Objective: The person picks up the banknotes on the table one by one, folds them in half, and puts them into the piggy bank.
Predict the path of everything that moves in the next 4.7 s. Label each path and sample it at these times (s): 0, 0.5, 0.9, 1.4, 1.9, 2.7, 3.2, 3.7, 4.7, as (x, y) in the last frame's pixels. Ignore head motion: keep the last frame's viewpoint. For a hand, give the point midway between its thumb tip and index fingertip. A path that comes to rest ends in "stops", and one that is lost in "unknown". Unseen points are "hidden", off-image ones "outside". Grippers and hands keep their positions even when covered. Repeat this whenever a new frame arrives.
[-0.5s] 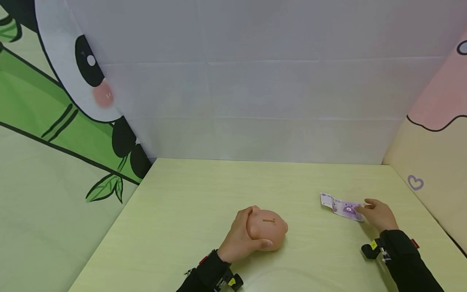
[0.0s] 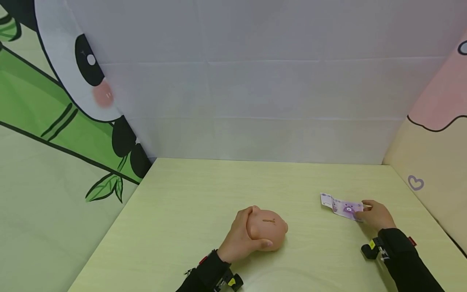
purple and white toy banknote: (342, 208) (342, 208) (340, 208) (339, 199) (334, 192) (312, 183) (292, 183) (277, 187) (275, 192)
left hand: (257, 223) (257, 223) (257, 222) (259, 221) (259, 221) (259, 221) (258, 219) (259, 219) (253, 212)
right hand: (351, 207) (351, 209) (351, 211) (351, 203) (346, 195) (326, 183) (306, 183) (290, 188) (287, 193)

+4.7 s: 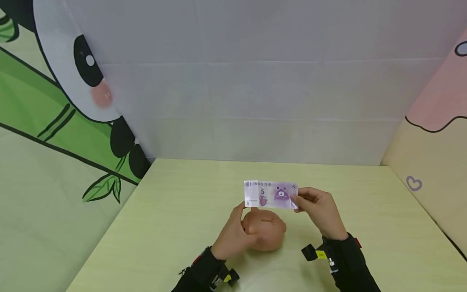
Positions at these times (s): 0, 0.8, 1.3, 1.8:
left hand: (249, 214) (242, 191) (240, 193) (246, 193)

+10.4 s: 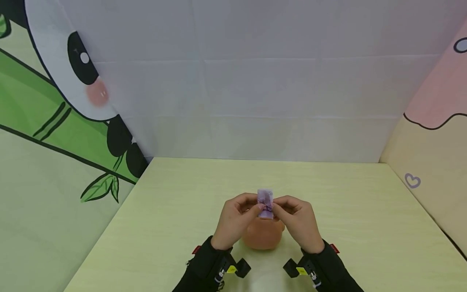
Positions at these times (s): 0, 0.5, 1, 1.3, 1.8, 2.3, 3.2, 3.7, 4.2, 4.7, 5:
purple and white toy banknote: (266, 204) (265, 204) (265, 204) (266, 204) (269, 202) (272, 199) (269, 207) (267, 209) (266, 209) (272, 209) (276, 200)
left hand: (257, 202) (256, 202) (257, 203) (257, 203) (254, 200) (259, 198) (261, 208) (260, 209) (260, 210) (266, 211) (271, 202)
right hand: (264, 204) (263, 203) (264, 203) (264, 203) (268, 201) (271, 198) (264, 205) (262, 207) (264, 204) (267, 199) (272, 192)

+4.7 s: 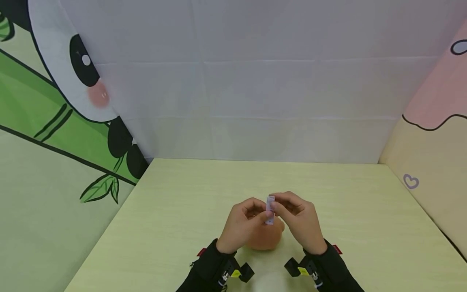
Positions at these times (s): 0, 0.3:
purple and white toy banknote: (270, 210) (275, 201)
left hand: (264, 212) (270, 203)

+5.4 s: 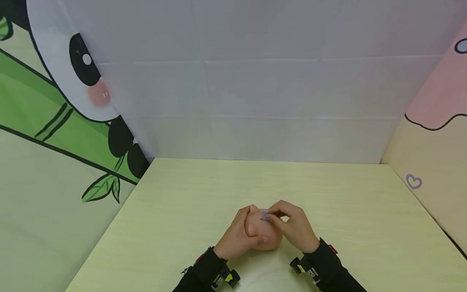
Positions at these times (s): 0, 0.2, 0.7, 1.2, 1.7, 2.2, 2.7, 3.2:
purple and white toy banknote: (265, 215) (264, 216) (266, 212) (272, 202) (276, 194) (273, 201) (265, 216) hidden
left hand: (256, 220) (256, 221) (256, 215) (263, 206) (268, 199) (266, 205) (258, 217) (258, 218)
right hand: (259, 216) (258, 217) (261, 211) (267, 201) (272, 195) (269, 201) (261, 216) (260, 217)

